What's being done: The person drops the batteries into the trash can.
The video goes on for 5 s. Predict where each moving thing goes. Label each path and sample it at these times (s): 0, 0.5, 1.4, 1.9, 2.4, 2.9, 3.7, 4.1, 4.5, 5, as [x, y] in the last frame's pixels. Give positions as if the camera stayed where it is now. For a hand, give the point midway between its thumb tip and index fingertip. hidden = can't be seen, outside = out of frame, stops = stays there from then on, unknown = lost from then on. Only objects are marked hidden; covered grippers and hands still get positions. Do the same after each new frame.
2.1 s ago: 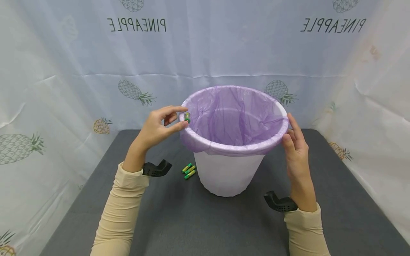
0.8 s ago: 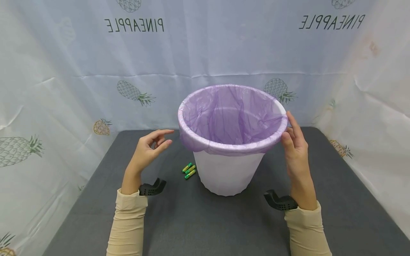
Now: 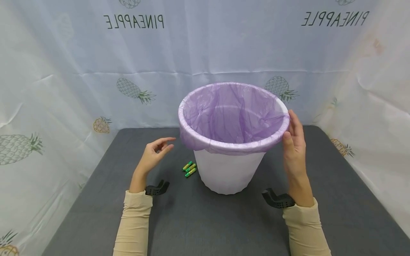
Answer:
green and yellow battery: [188, 166] [188, 166] [188, 166] [185, 163] [185, 162] [182, 158] [174, 146] [172, 143] [171, 134] [167, 121]
left hand: [172, 145] [178, 153] [183, 170] [181, 167] [180, 165] [178, 162] [171, 151] [168, 147] [166, 139] [163, 125]

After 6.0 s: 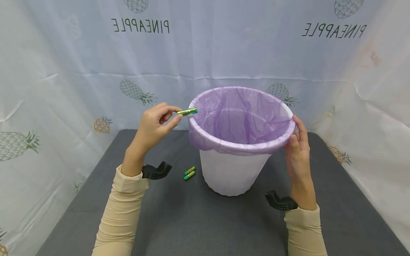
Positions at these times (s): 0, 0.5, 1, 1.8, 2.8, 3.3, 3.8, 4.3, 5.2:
green and yellow battery: [188, 112] [197, 115] [200, 121] hidden hidden hidden hidden hidden hidden
left hand: [180, 117] [190, 118] [195, 117] [183, 123] [175, 139] [177, 146] [177, 149] [180, 157] [186, 173]

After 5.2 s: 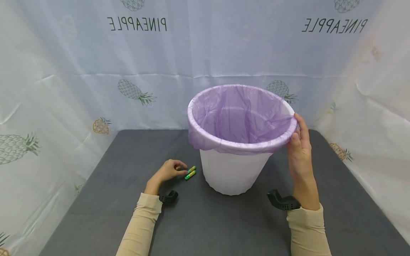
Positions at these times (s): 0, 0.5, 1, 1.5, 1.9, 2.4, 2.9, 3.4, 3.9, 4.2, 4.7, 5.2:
green and yellow battery: [191, 169] [190, 169] [190, 169] [189, 166] [186, 162] [182, 154] [178, 149] [176, 143] [172, 133] [171, 126] [173, 117] [180, 112]
left hand: [186, 173] [185, 171] [184, 172] [184, 170] [181, 166] [177, 159] [173, 154] [169, 148] [166, 138] [164, 131] [166, 123] [173, 118]

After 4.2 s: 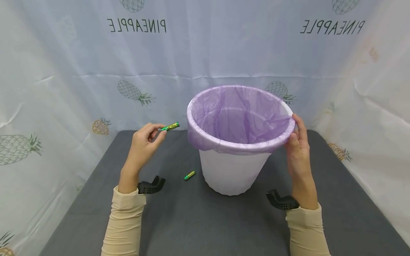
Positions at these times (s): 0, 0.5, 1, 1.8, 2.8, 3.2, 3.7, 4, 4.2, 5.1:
green and yellow battery: [170, 127] [173, 119] [180, 113] [199, 119] hidden hidden hidden hidden hidden hidden
left hand: [164, 132] [166, 124] [172, 119] [192, 119] [179, 129] [176, 141] [179, 152] [181, 157] [182, 161] [184, 174]

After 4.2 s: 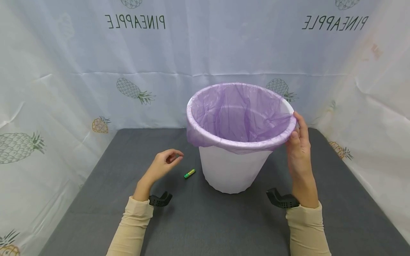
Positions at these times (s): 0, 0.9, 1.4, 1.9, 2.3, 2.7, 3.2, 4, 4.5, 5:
green and yellow battery: [190, 174] [190, 174] [190, 174] [188, 173] [187, 173] [186, 171] [183, 165] [179, 154] [177, 148] [176, 142]
left hand: [182, 160] [184, 173] [186, 177] [183, 178] [182, 177] [181, 175] [179, 169] [174, 159] [171, 153] [170, 147]

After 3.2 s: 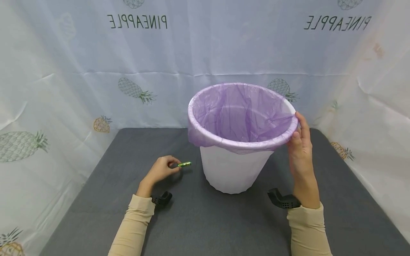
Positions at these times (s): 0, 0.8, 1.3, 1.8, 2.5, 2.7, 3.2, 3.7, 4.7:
green and yellow battery: [184, 164] [180, 153] [178, 147] [177, 142] [176, 133] [175, 130] [173, 125] [174, 117] [194, 112]
left hand: [180, 168] [175, 158] [173, 152] [171, 147] [169, 139] [168, 136] [166, 130] [166, 122] [185, 117]

